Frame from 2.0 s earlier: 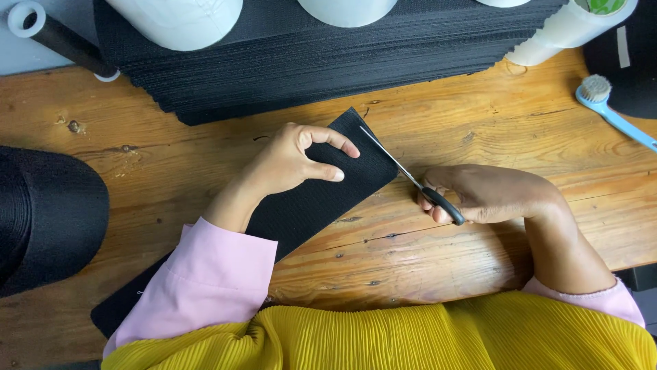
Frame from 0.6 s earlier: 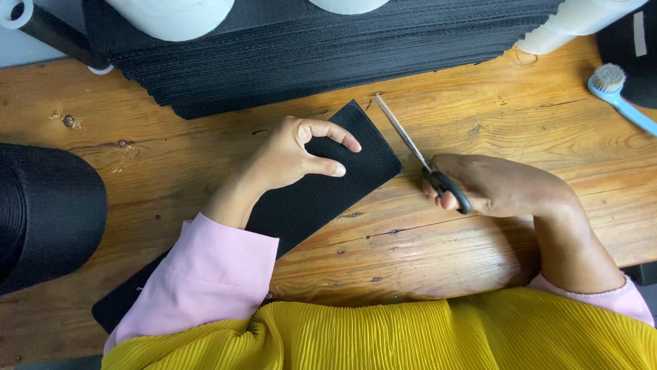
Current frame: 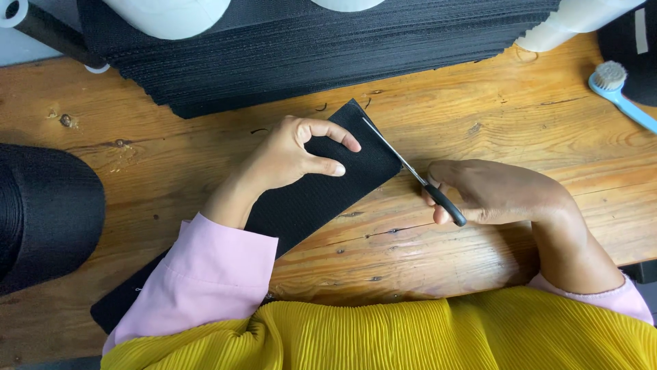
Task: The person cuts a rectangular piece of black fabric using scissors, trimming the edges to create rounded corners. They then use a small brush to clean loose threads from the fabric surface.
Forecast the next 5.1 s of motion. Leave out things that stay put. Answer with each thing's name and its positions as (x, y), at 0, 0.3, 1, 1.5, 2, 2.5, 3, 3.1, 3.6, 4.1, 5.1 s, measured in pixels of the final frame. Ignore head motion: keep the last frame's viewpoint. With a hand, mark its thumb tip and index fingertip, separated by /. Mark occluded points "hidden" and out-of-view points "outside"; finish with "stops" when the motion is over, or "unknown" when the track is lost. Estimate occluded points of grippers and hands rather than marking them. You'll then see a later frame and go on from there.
black-handled scissors: (419, 178) (414, 174) (412, 174) (413, 174) (410, 175) (407, 172) (411, 174) (411, 174) (408, 170) (420, 168) (412, 176)
right hand: (434, 217)/(434, 211) (428, 220)/(434, 212) (424, 222)/(436, 203) (430, 225)/(438, 211) (423, 226)/(433, 208) (419, 222)/(429, 205) (425, 218)/(432, 210) (423, 219)/(431, 207) (418, 217)/(427, 202) (429, 211)/(431, 199) (420, 224)/(436, 203)

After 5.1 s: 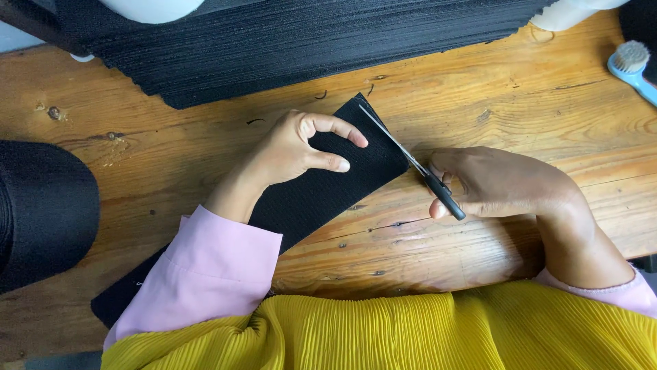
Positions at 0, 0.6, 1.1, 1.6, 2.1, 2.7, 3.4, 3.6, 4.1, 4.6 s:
black-handled scissors: (418, 166) (413, 162) (411, 160) (424, 162) (413, 160) stops
right hand: (426, 217)/(442, 194) (421, 215)/(437, 190) (417, 217)/(437, 193) (440, 209)/(443, 199) (422, 211)/(440, 187) (422, 212)/(438, 186) (416, 213)/(438, 186) (416, 212)/(436, 185) (423, 201)/(433, 187) (428, 199)/(438, 194)

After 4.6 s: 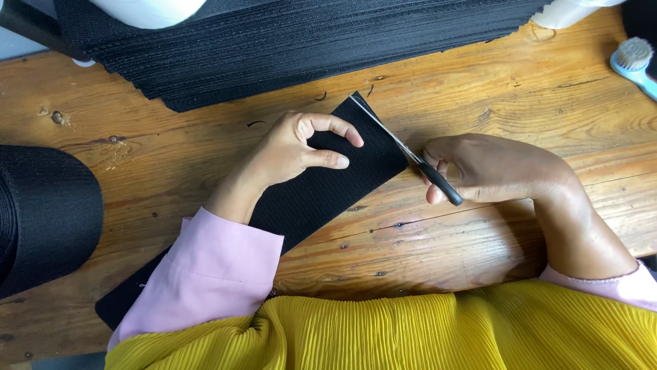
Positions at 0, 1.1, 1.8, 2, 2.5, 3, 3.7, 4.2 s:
black-handled scissors: (414, 156) (409, 157) (416, 148) (408, 143) (411, 155) (409, 155) (405, 153) (402, 150)
right hand: (430, 199)/(439, 194) (416, 209)/(431, 183) (417, 190)/(427, 181) (423, 176)/(424, 169) (420, 195)/(431, 185) (419, 198)/(434, 176) (410, 200)/(438, 178) (405, 198)/(436, 173)

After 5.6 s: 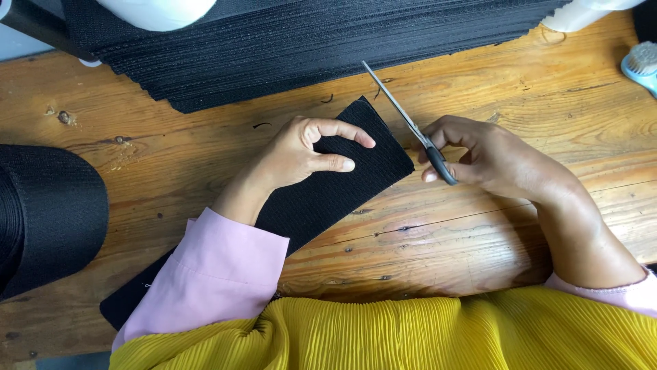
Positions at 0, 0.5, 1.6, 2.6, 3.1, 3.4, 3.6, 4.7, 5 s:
black-handled scissors: (420, 137) (425, 164) (411, 159) (407, 156) (407, 154) (406, 152) (406, 153) (404, 148) (400, 145)
right hand: (426, 178)/(431, 164) (440, 203)/(448, 199) (419, 211)/(444, 186) (412, 208)/(438, 182) (413, 205)/(437, 184) (411, 204)/(435, 183) (409, 205)/(437, 183) (408, 198)/(434, 178) (401, 194)/(425, 173)

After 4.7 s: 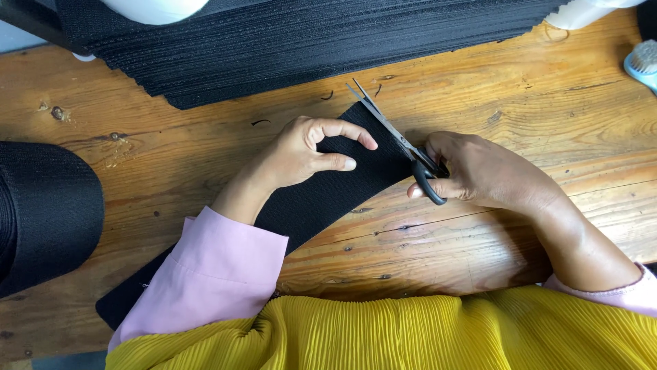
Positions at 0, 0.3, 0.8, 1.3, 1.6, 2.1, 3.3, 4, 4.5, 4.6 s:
black-handled scissors: (406, 146) (402, 142) (403, 142) (400, 138) stops
right hand: (410, 196)/(436, 176) (402, 192)/(427, 170) (405, 191)/(431, 169) (404, 189)/(428, 164) (403, 186)/(427, 166) (401, 181)/(424, 160) (413, 176)/(424, 160) stops

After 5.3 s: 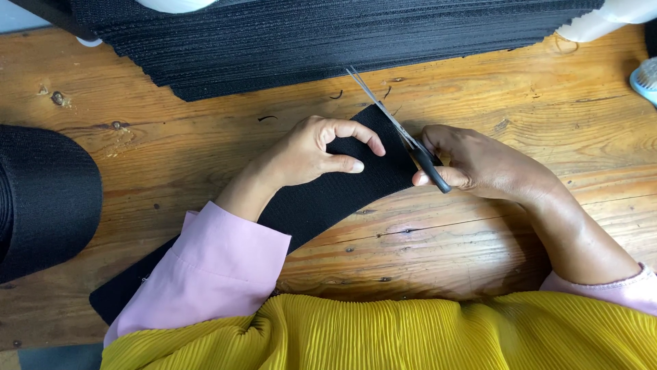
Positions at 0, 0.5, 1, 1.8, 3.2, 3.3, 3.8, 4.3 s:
right hand: (415, 181)/(428, 168) (416, 178)/(426, 170) (425, 180)/(431, 176) (425, 184)/(434, 179) (432, 177)/(443, 157) (431, 177)/(441, 161) (422, 176)/(429, 166) (411, 180)/(420, 170)

